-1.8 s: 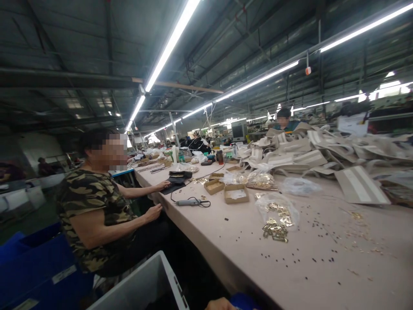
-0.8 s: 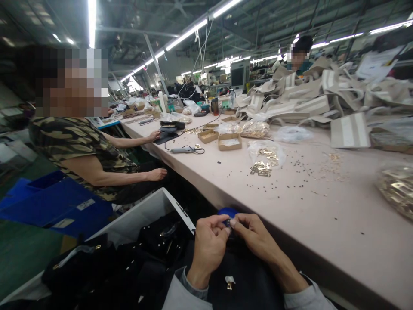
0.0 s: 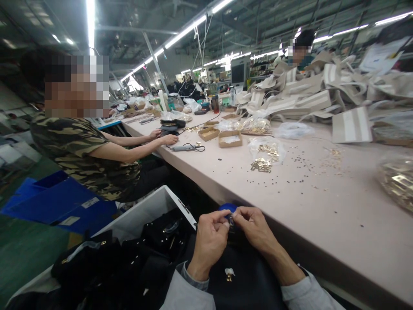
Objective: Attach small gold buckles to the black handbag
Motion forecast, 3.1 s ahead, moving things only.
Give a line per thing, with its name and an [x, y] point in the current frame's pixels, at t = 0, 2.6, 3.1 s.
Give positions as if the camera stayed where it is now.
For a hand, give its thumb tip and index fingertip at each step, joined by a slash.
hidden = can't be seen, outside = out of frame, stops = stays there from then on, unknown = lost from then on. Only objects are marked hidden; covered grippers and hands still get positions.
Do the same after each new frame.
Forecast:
black handbag: [237, 274] [243, 223] [242, 224]
small gold buckle: [230, 220] [229, 206] [230, 209]
left hand: [229, 224]/[230, 212] [232, 208]/[229, 202] [228, 210]/[230, 209]
right hand: [233, 214]/[238, 226] [252, 165]/[245, 164] [252, 165]/[248, 164]

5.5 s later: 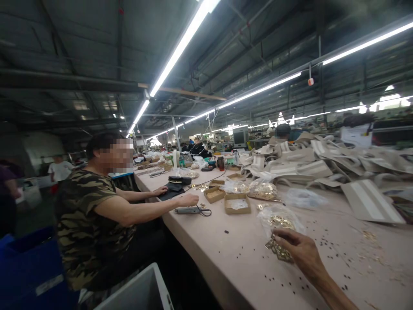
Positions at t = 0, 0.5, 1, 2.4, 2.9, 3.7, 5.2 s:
small gold buckle plate: hidden hidden hidden [282, 253] outside outside outside
right hand: [277, 239]/[274, 233] [279, 238]/[277, 233] [279, 243]/[279, 237] [283, 249]/[284, 245] outside/[271, 309] outside outside

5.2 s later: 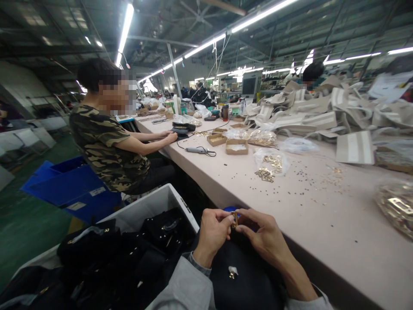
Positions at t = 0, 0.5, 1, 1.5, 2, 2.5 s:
black handbag: [239, 274] [235, 277] [236, 279] [247, 272] [251, 271] [260, 266]
small gold buckle: [233, 220] [236, 215] [239, 216] [241, 222] [244, 215] [246, 214]
small gold buckle plate: [236, 221] [238, 217] [241, 218] [242, 224] [245, 217] [248, 215]
left hand: [235, 215]/[237, 219] [237, 213]/[238, 216] [240, 214]/[241, 216] [244, 217]/[244, 218] [244, 215]/[246, 219] [245, 223]/[250, 218]
right hand: [238, 225]/[234, 213] [237, 221]/[240, 228] [240, 219]/[239, 230] [246, 215]/[238, 210] [248, 218]/[241, 214] [253, 216]/[244, 212]

